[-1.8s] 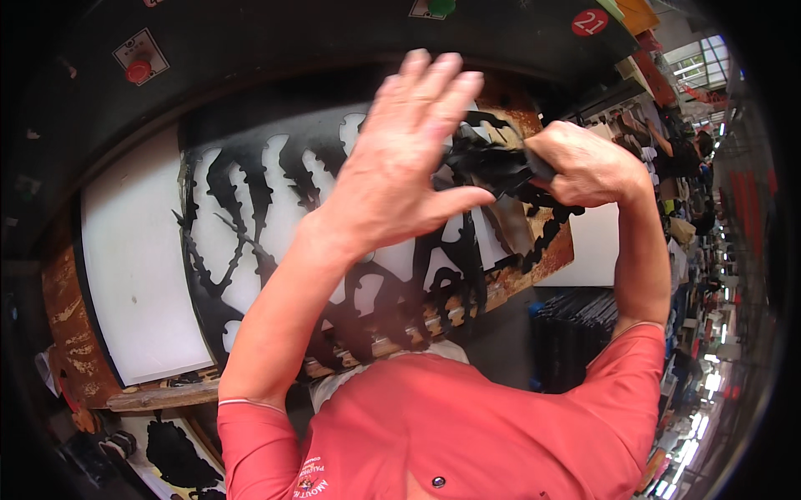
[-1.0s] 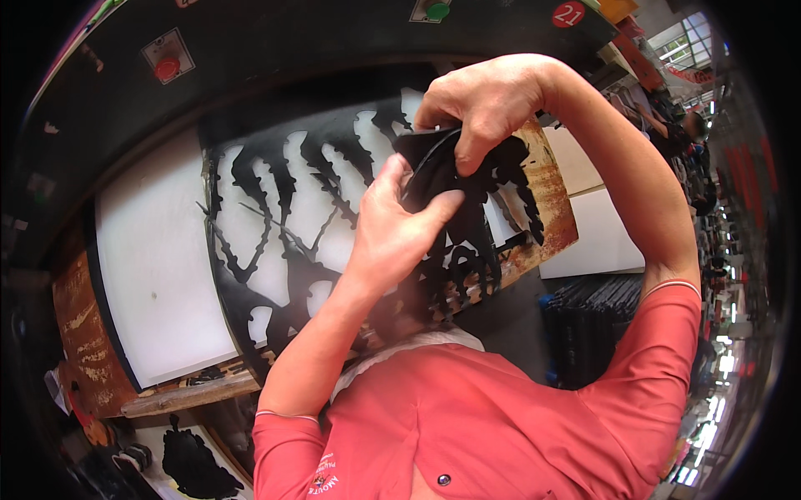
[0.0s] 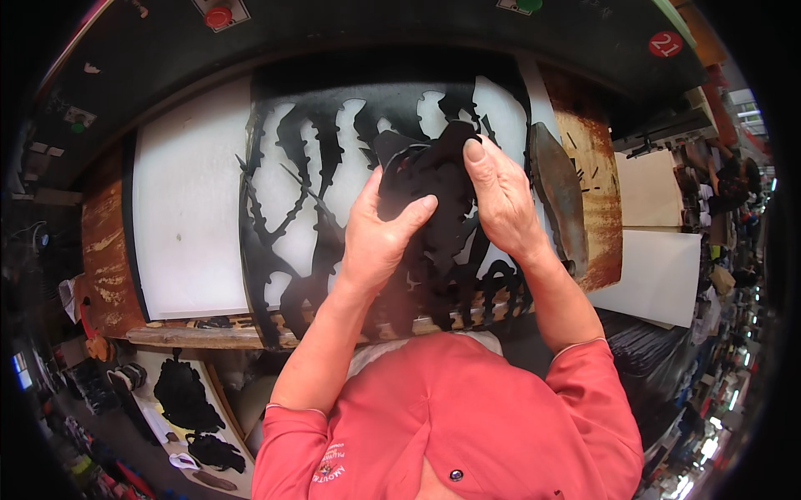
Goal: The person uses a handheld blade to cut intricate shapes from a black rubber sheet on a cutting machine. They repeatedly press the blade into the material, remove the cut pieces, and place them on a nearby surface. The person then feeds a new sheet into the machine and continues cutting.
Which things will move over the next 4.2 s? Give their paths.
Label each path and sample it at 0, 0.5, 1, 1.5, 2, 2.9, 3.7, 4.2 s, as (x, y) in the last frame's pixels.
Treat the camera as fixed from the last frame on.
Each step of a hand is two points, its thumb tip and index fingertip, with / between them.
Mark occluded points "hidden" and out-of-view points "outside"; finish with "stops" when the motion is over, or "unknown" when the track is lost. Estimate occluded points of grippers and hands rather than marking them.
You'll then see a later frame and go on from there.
stack of black rubber cutouts: (429, 194) (444, 215) (447, 210) (435, 242) (431, 251) (432, 263) (430, 233) (424, 227)
left hand: (432, 200)/(413, 164) (436, 228)/(422, 180) (436, 236)/(424, 192) (427, 253)/(415, 210) (427, 251)/(409, 212) (418, 216)/(433, 210) (416, 214)/(421, 194) (404, 205)/(392, 176)
right hand: (469, 147)/(451, 151) (486, 175)/(460, 168) (478, 153)/(465, 139) (453, 281)/(464, 206) (446, 264)/(461, 245) (461, 250)/(460, 214) (444, 231)/(434, 181) (409, 246)/(404, 218)

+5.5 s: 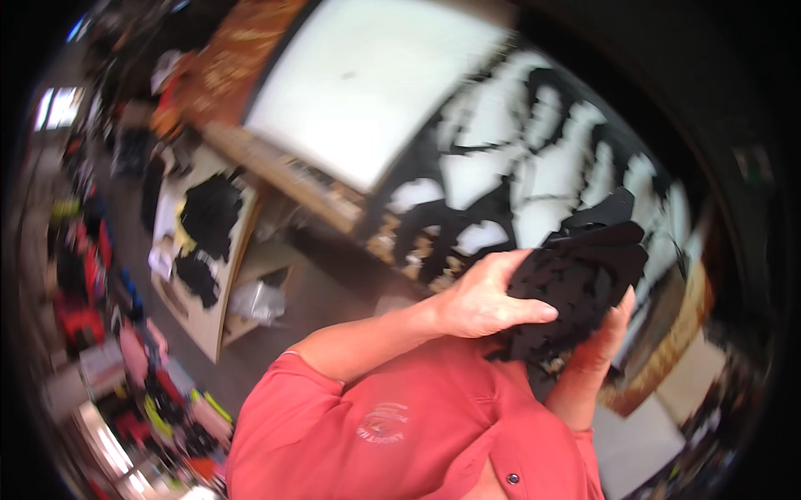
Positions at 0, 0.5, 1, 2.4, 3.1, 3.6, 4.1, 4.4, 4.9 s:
stack of black rubber cutouts: (576, 281) (273, 215) (183, 277) (194, 272) stops
black rubber sheet: (526, 187) (526, 187) (574, 204) (547, 206) (545, 177) (545, 160) (502, 88) (491, 80) (482, 110)
sole-shaped metal cutting die: (653, 312) (653, 312) (653, 312) (653, 312) (661, 304) (655, 269) (521, 159) (514, 167) (546, 141)
left hand: (551, 315)/(561, 267) (288, 236)/(275, 212) (192, 280)/(190, 277) (533, 194)/(543, 154) (426, 102)/(417, 72) (428, 108)/(431, 88) (417, 107)/(426, 91) (422, 107)/(428, 92) (435, 114)/(439, 90)
right hand: (603, 292)/(592, 249) (581, 202)/(579, 192) (627, 192)/(642, 184) (421, 251)/(422, 243) (626, 340)/(661, 336) (619, 336)/(662, 308) (522, 208)/(527, 114) (531, 206)/(486, 138) (509, 226)/(570, 176)

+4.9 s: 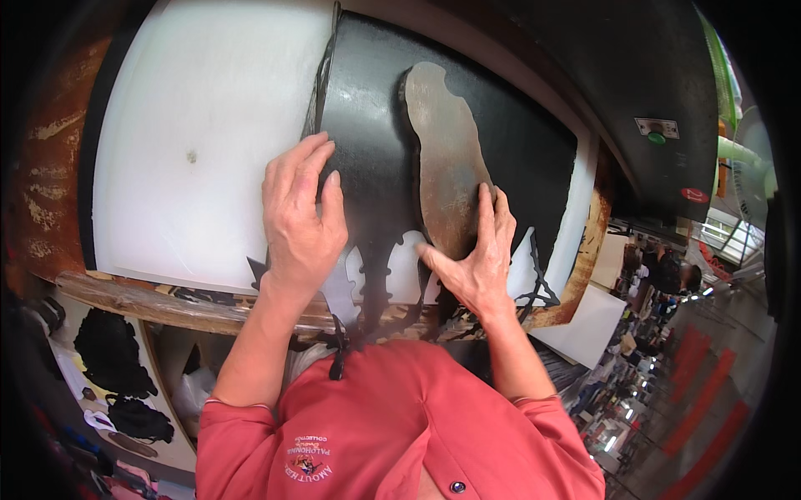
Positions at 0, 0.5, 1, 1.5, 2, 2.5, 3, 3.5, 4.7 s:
black rubber sheet: (400, 169) (428, 179) (456, 217) (456, 217) (460, 245) (453, 258) (434, 241) (435, 214) (414, 206)
sole-shaped metal cutting die: (448, 156) (423, 112) (430, 144) (432, 141) (451, 173) hidden hidden hidden (435, 127)
left hand: (327, 174)/(327, 143) (324, 148)/(319, 112) (342, 57)/(345, 27) (331, 61)/(337, 31) (389, 296)/(381, 309) (399, 271)/(386, 281) (402, 265)/(387, 273) (410, 285)/(396, 298) (401, 168)/(377, 157)
right hand: (431, 252)/(482, 188) (416, 203)/(456, 137) (439, 231)/(477, 171) (442, 231)/(477, 177) (491, 230)/(522, 203) (566, 267)/(562, 265) (534, 268)/(536, 263) (555, 281)/(556, 273) (432, 205)/(449, 126)

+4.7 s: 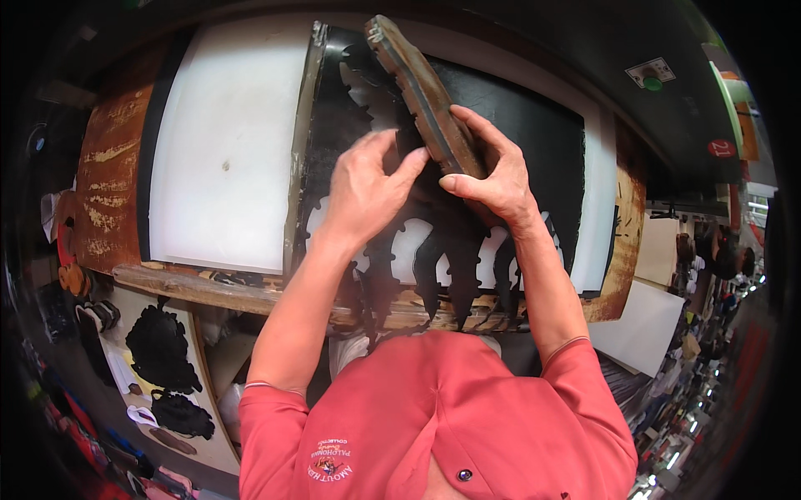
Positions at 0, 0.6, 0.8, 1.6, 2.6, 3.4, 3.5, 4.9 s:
black rubber sheet: (432, 187) (434, 188) (443, 184) (443, 198) (443, 198) (448, 231) (459, 231) (464, 196)
sole-shaped metal cutting die: (428, 106) (558, 106) (627, 116) (515, 132) (532, 148) hidden hidden (505, 135)
left hand: (412, 152)/(392, 147) (389, 154)/(373, 177) (386, 153)/(375, 173) (418, 93)/(421, 64) (403, 268)/(411, 257) (407, 264)/(411, 255) (409, 266)/(412, 257) (437, 170)/(429, 175)
right hand: (446, 183)/(456, 111) (558, 154)/(564, 73) (615, 169)/(634, 94) (530, 200)/(554, 135) (567, 194)/(584, 178) (573, 262)/(572, 270) (574, 263)/(572, 270) (483, 178)/(511, 119)

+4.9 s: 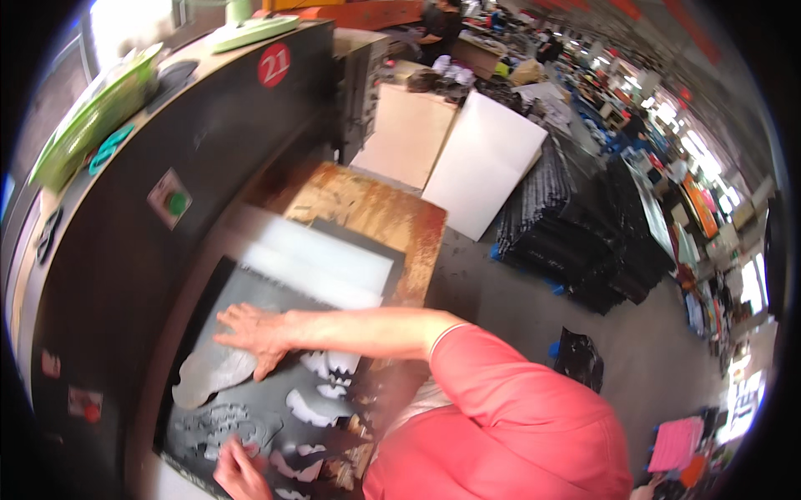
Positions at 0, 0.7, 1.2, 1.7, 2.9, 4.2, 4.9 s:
sole-shaped metal cutting die: (219, 366) (187, 345) (228, 205) (259, 276) (284, 279) stops
left hand: (234, 440)/(242, 439) (209, 395)/(175, 397) (202, 398)/(178, 400) (275, 483)/(275, 472) (240, 427)/(258, 432) (248, 432)/(247, 424) (259, 434)/(261, 440)
right hand: (263, 376)/(217, 338) (249, 354)/(199, 321) (291, 251)/(253, 197) (298, 315)/(274, 288) (241, 415)/(246, 414) (224, 406)/(214, 404) (238, 430)/(238, 424)

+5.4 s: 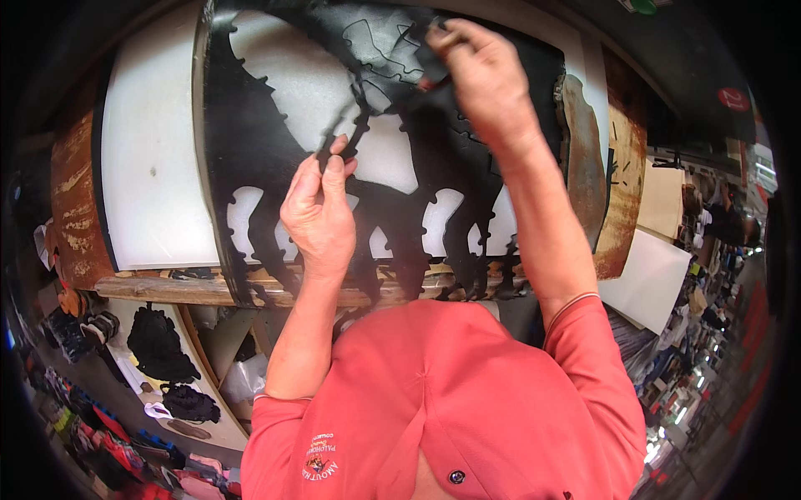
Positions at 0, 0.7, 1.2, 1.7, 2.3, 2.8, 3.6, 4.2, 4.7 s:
bunch of notched black rubber cutouts: (432, 56) (645, 84) (521, 102) (510, 63) (490, 89) (487, 80) (505, 77) (486, 83) (492, 59)
notched black rubber loop: (344, 125) (293, 93) (364, 106) stops
left hand: (334, 157)/(339, 143) (271, 155)/(280, 141) (449, 217)/(434, 161) (412, 148)/(404, 142) (432, 118)/(438, 116) (420, 136)/(399, 111) (504, 108)/(484, 108) (471, 101)/(472, 108) (480, 129)/(465, 138)
right hand: (434, 42)/(419, 50) (657, 90)/(650, 80) (512, 132)/(518, 119) (538, 81)/(544, 86) (495, 136)/(501, 123) (504, 113)/(503, 112) (528, 88)/(512, 100) (485, 113)/(494, 95) (517, 90)/(525, 84)

